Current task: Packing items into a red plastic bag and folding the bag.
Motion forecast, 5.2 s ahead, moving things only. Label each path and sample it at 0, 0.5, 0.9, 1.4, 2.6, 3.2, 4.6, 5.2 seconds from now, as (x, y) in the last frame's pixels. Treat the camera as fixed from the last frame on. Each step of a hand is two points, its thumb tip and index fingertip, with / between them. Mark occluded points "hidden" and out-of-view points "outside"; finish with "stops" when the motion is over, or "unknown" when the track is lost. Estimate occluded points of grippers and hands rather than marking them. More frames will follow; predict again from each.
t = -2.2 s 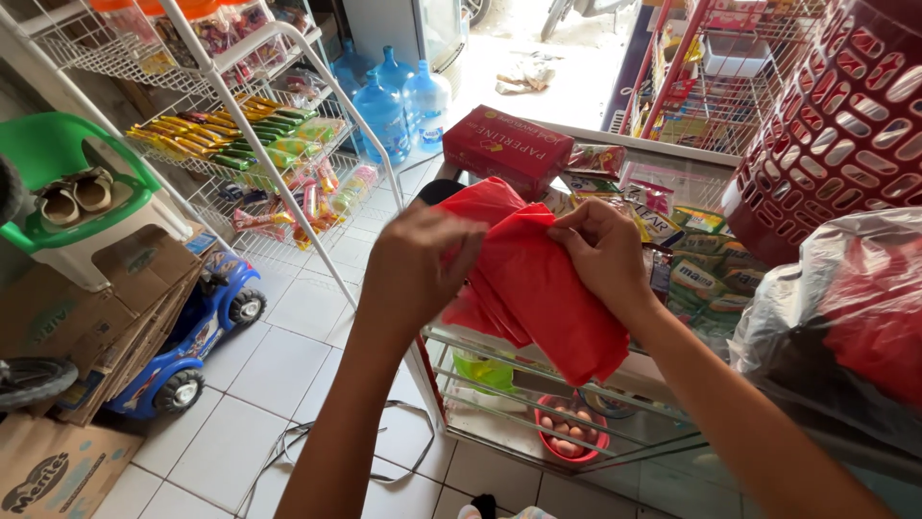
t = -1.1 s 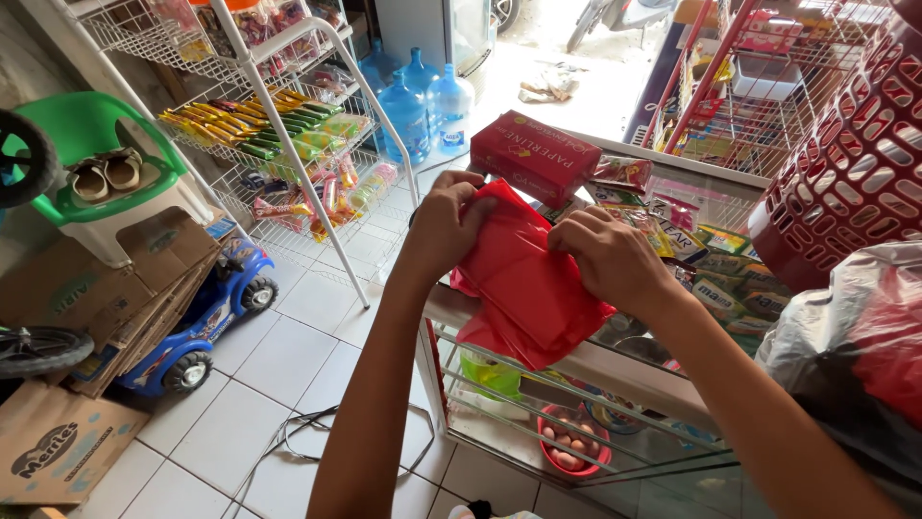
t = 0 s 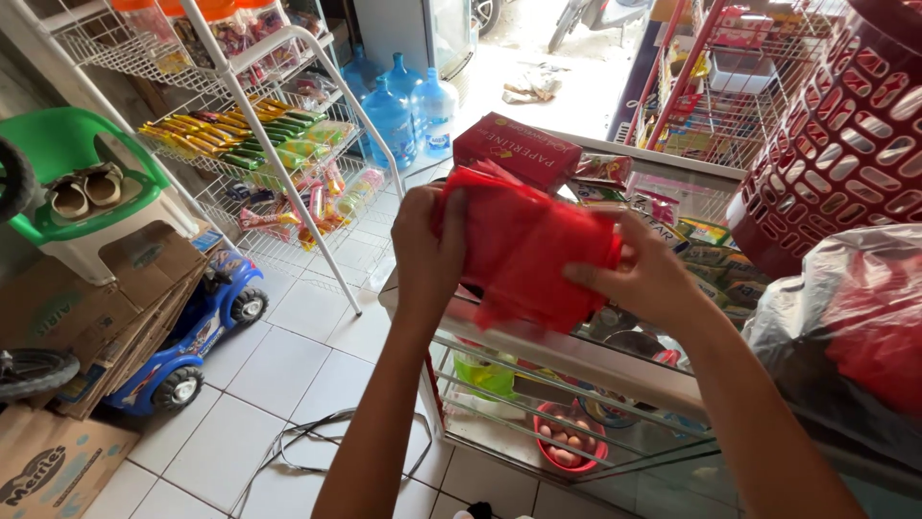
stack of folded red plastic bags: (527, 248) (527, 239) (519, 235) (551, 275) (592, 259) (602, 285) hidden hidden
left hand: (457, 191)/(453, 205) (508, 231)/(453, 179) (495, 223)/(433, 161) (522, 251)/(483, 241) (558, 233)/(508, 238) (509, 281)/(514, 277) (258, 269)/(282, 270) (356, 256)/(375, 263)
right hand: (571, 272)/(581, 218) (590, 244)/(609, 240) (547, 277)/(598, 169) (573, 246)/(619, 209) (627, 258)/(633, 230) (607, 249)/(623, 213) (356, 264)/(362, 260) (438, 292)/(448, 287)

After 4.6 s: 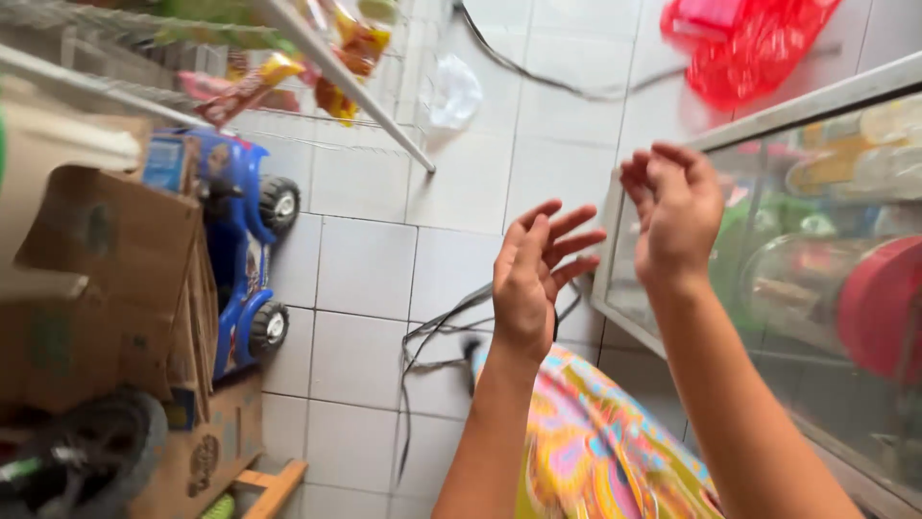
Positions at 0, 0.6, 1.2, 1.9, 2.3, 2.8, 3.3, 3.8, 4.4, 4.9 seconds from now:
large red plastic bag: (752, 46) (752, 46) (752, 46) (745, 54) outside outside outside (684, 2) (680, 58) (735, 193)
white packet with red stripe: (703, 14) (703, 14) (703, 14) (703, 14) (703, 14) (610, 119) (635, 84) (689, 142) (692, 246) (708, 322)
left hand: (537, 221)/(558, 204) (615, 134)/(632, 136) (635, 72)/(642, 84) (628, 91)/(630, 104) (628, 135)/(623, 136) (603, 136)/(606, 126) (585, 135)/(585, 121) (566, 172)/(573, 166) (576, 185)/(607, 205) (616, 293)/(628, 284)
right hand: (661, 163)/(661, 149) (708, 162)/(719, 149) (680, 161)/(684, 159) (676, 142)/(681, 142) (621, 120)/(618, 118) (608, 139)/(613, 156) (641, 121)/(639, 121) (680, 163)/(677, 163) (682, 299)/(687, 286) (699, 404)/(705, 372)

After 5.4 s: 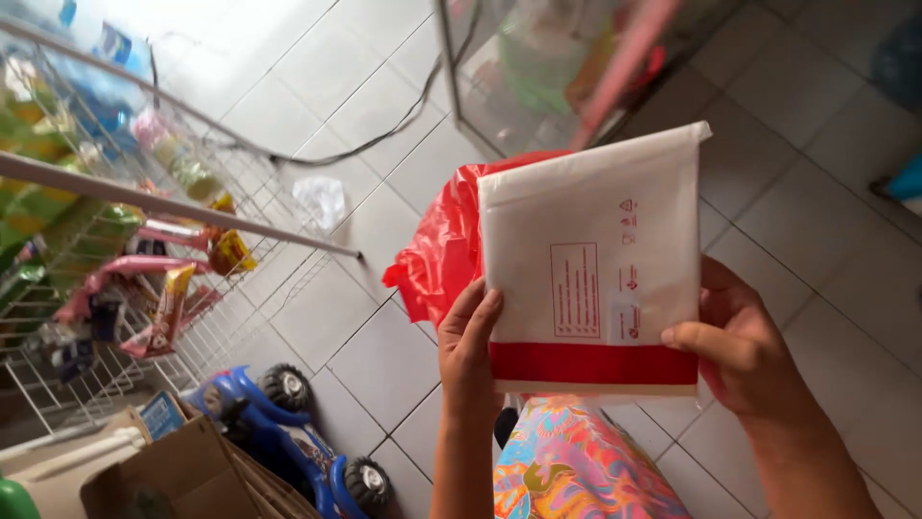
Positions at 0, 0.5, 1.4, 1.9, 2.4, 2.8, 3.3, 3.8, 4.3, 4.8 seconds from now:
large red plastic bag: (447, 242) (732, 307) outside outside outside outside outside outside outside outside
white packet with red stripe: (594, 267) outside outside outside outside hidden hidden hidden hidden hidden
left hand: (490, 297)/(502, 275) (905, 329)/(918, 315) outside outside outside outside outside outside outside outside
right hand: (678, 337)/(651, 258) outside outside outside outside outside outside outside outside outside

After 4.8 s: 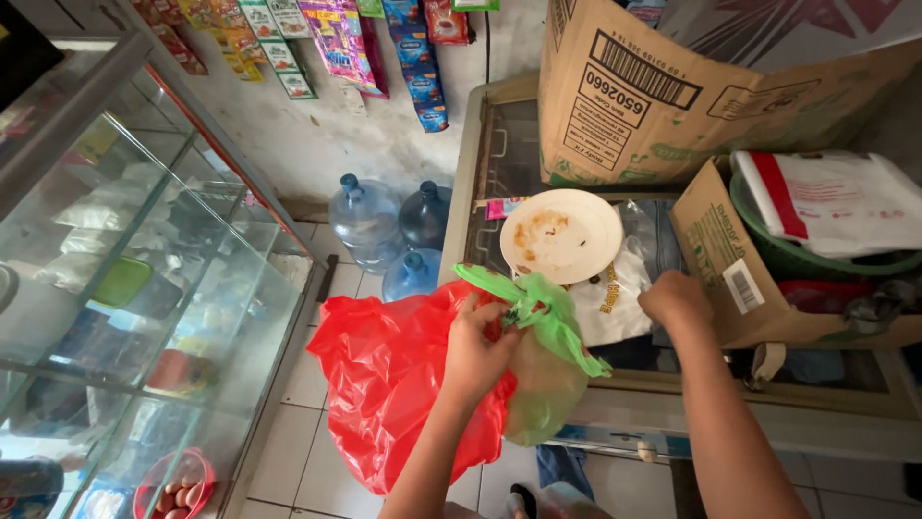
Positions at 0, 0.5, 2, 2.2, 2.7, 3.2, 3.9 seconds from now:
large red plastic bag: (392, 382) (397, 383) (452, 358) (455, 352) (431, 358) (309, 418) (360, 437)
knotted green plastic bag: (545, 360) (546, 363) (643, 350) (647, 356) (608, 348) (446, 400) (553, 334)
white plastic bag pack with yellow print: (612, 296) (634, 295) hidden (878, 238) (857, 233) stops
dirty white plate: (560, 236) (598, 247) (623, 242) (623, 242) (623, 242) (582, 235) (572, 249)
left hand: (519, 328)/(515, 308) (525, 330)/(519, 312) (638, 319)/(625, 292) (640, 320)/(634, 290) (554, 336)/(558, 298) (425, 371)/(410, 362) (498, 346)/(481, 320)
right hand: (643, 295)/(660, 293) (679, 273)/(693, 251) unknown

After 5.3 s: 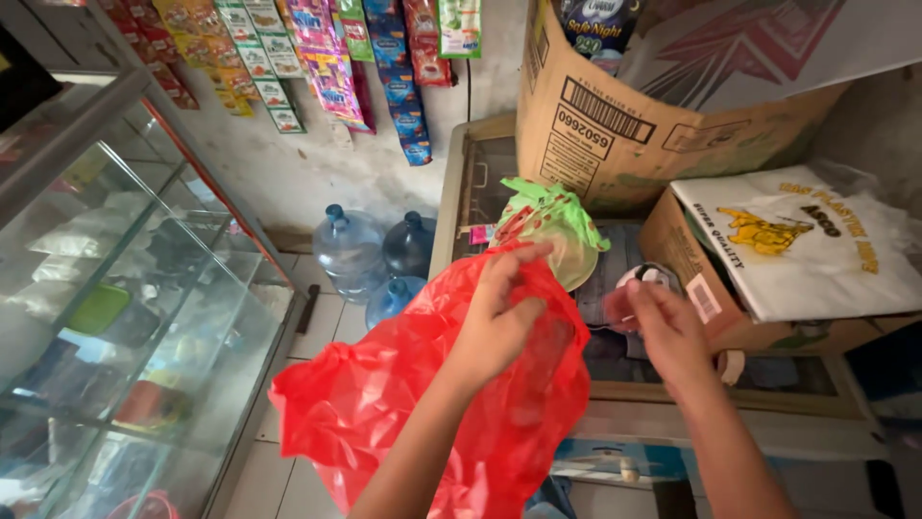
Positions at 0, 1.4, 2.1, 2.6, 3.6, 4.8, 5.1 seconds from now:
large red plastic bag: (425, 396) (419, 311) (337, 321) (348, 282) (258, 424) (267, 408) (263, 414)
crumpled pale pink and black cloth: (644, 293) (572, 352) stops
left hand: (537, 305)/(546, 250) (228, 424)/(224, 409) (23, 386)/(27, 376) outside (295, 218)/(300, 200) (281, 188)/(291, 179) (270, 182)/(281, 178)
right hand: (626, 293)/(614, 291) (500, 40)/(497, 37) (662, 46)/(638, 51) (686, 109)/(669, 99) (325, 215)/(291, 142) (331, 194)/(326, 179) (324, 188)/(315, 170)

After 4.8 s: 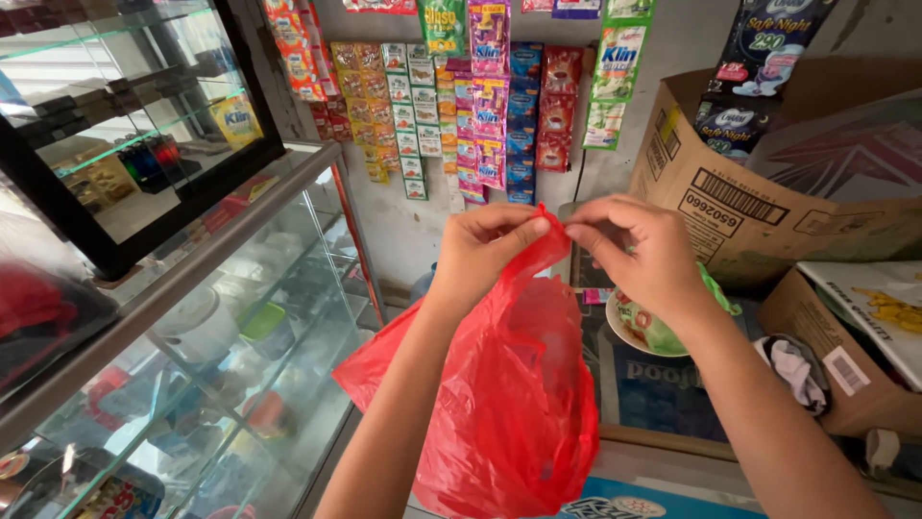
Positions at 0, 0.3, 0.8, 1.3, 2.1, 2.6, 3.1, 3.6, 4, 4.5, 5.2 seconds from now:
large red plastic bag: (497, 389) (494, 392) (497, 399) (492, 402) (471, 354) (429, 308) (453, 319) (497, 333) (485, 310) (511, 321) (501, 280)
left hand: (541, 226)/(542, 221) (537, 220)/(540, 219) (544, 219)/(537, 209) (545, 223)/(523, 182) (466, 210)/(458, 216) (422, 129)/(409, 134) (467, 286)/(402, 224) (451, 318)/(448, 260) (420, 273)/(414, 230) (353, 369)/(325, 345) (236, 306)/(234, 311)
right hand: (575, 233)/(571, 223) (569, 229)/(563, 216) (586, 202)/(586, 203) (570, 182)/(571, 179) (595, 144)/(603, 131) (505, 345)/(503, 326) (531, 222)/(517, 215) (539, 206)/(525, 213) (528, 323)/(515, 295) (595, 197)/(588, 186) (743, 140)/(757, 131)

